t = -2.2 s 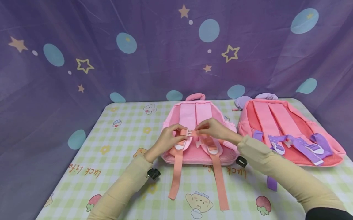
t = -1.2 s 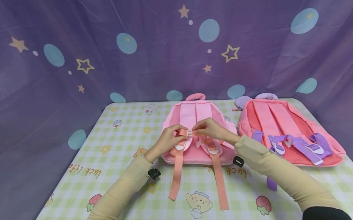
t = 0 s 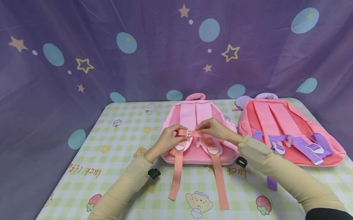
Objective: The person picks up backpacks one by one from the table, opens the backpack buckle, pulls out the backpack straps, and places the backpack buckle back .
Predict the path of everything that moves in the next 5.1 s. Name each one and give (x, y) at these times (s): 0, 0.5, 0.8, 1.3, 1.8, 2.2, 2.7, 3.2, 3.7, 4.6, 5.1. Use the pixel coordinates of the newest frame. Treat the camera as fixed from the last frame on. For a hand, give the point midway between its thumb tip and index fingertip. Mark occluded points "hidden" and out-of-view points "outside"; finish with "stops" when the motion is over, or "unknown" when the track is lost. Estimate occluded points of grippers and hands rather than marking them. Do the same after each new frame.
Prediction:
right hand: (194, 131) (190, 131) (192, 131) (193, 132) (190, 131) (189, 132) (189, 132) (190, 131) (189, 132) (188, 136) (190, 136)

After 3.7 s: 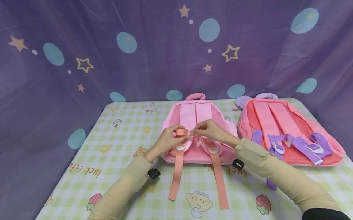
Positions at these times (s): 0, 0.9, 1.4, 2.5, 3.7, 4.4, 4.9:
peach backpack chest strap: (182, 132) (184, 134) (185, 135) (187, 138) (189, 139) (192, 142) (194, 142)
left hand: (183, 134) (184, 135) (184, 136) (182, 140) (185, 150) (187, 140) (186, 134)

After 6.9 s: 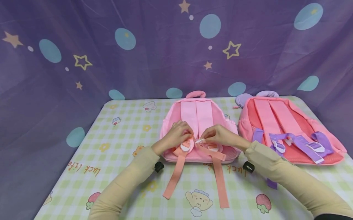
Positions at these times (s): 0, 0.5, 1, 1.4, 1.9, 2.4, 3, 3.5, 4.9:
small white plastic buckle: (200, 141) (201, 141) (201, 141) (201, 142) (201, 143) (202, 146) (203, 148) (204, 150) (204, 153)
right hand: (198, 141) (199, 141) (199, 141) (199, 142) (200, 143) (200, 145) (201, 147) (201, 149) (201, 154)

